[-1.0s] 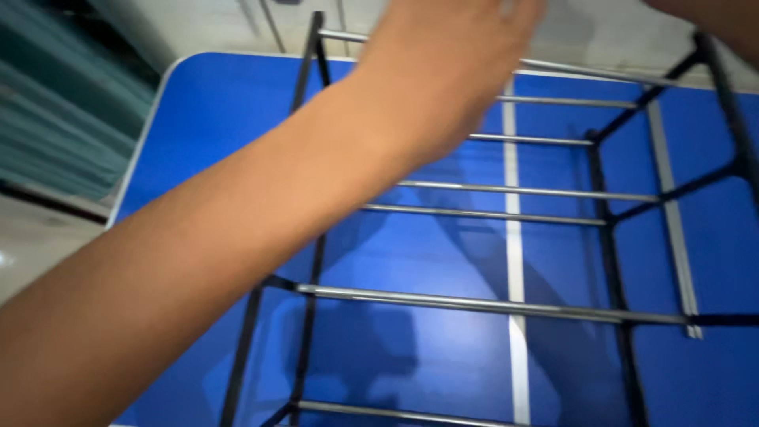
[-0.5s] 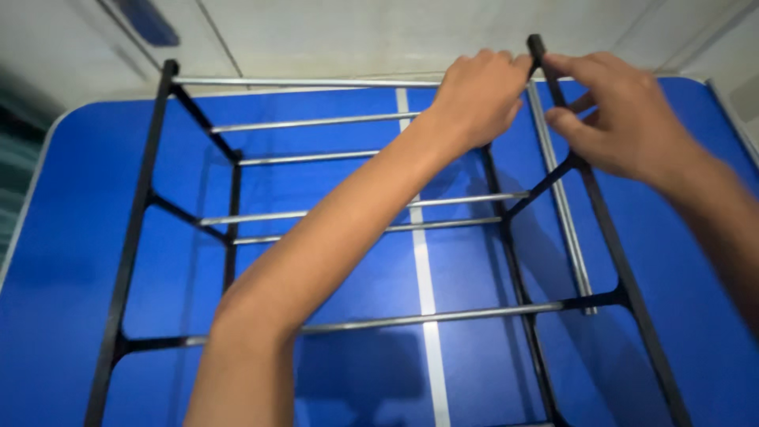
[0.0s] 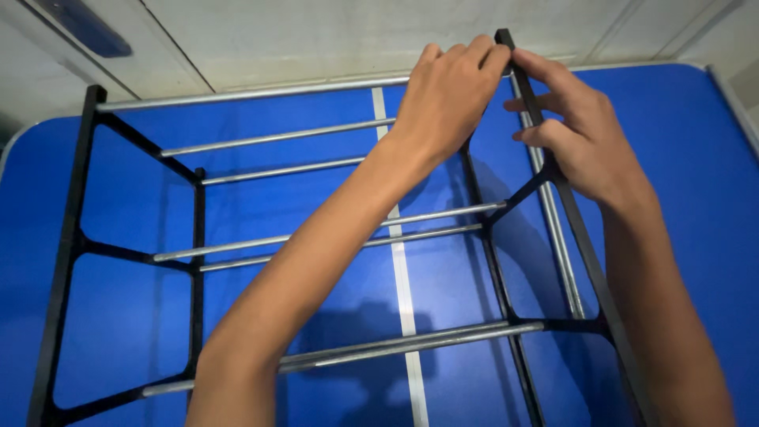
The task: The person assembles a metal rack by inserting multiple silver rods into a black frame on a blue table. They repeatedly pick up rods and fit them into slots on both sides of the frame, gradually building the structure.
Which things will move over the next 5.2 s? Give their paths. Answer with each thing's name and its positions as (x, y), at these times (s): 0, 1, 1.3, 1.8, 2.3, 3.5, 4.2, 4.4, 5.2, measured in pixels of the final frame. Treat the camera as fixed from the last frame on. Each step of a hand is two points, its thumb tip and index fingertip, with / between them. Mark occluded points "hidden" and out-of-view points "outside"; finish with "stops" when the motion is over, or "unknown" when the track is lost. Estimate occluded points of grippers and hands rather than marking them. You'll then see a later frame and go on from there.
silver metal rod: (314, 132) (314, 132) (314, 132) (314, 132) (314, 132) (314, 132) (348, 151) (342, 150) (318, 157)
black rack frame with silver rods: (332, 237) (344, 235) (342, 238) (340, 241) (337, 245) (322, 323) (315, 283) (307, 277) (295, 281)
left hand: (487, 76)/(495, 59) (476, 66)/(488, 44) (476, 67)/(490, 40) (480, 63)/(486, 41) (376, 125)/(387, 108) (162, 149)/(160, 141) (123, 179)/(146, 153) (124, 179)/(149, 154) (117, 179)/(141, 150)
right hand: (533, 136)/(516, 51) (536, 140)/(517, 57) (538, 139)/(518, 59) (533, 142)/(511, 59) (497, 118)/(486, 115) (242, 193)/(226, 156) (200, 188)/(184, 162) (200, 179)/(195, 173) (176, 184)/(175, 168)

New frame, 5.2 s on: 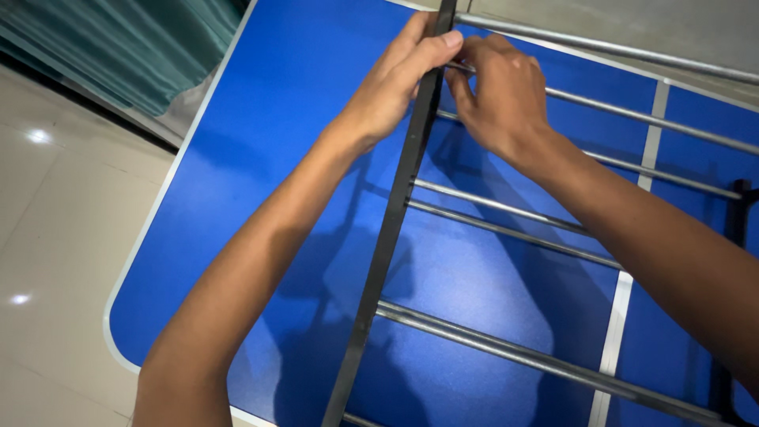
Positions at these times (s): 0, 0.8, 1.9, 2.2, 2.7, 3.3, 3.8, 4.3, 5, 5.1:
silver metal rod: (617, 50) (617, 50) (617, 50) (617, 50) (617, 50) (652, 53) (662, 51) (676, 54) outside outside
silver metal rod: (617, 110) (615, 119) (610, 117) (618, 118) (623, 120) (640, 125) stops
black rack frame with silver rods: (563, 237) (567, 239) (562, 240) (562, 243) (563, 245) (565, 244) (564, 244) (563, 245) (581, 246) (584, 244)
left hand: (450, 41)/(462, 20) (450, 43)/(456, 45) (445, 41)/(452, 43) (446, 39)/(454, 13) (458, 45)/(467, 26) (459, 14)/outside (456, 13)/(470, 4) (460, 15)/(483, 17) (498, 6)/outside (514, 4)/outside
right hand: (451, 74)/(456, 57) (460, 83)/(459, 72) (458, 78)/(455, 67) (465, 74)/(462, 63) (466, 74)/(481, 40) (505, 21)/(487, 11) (517, 13)/(491, 6) (518, 17)/(485, 16) (499, 42)/(492, 24) (502, 59)/(504, 37)

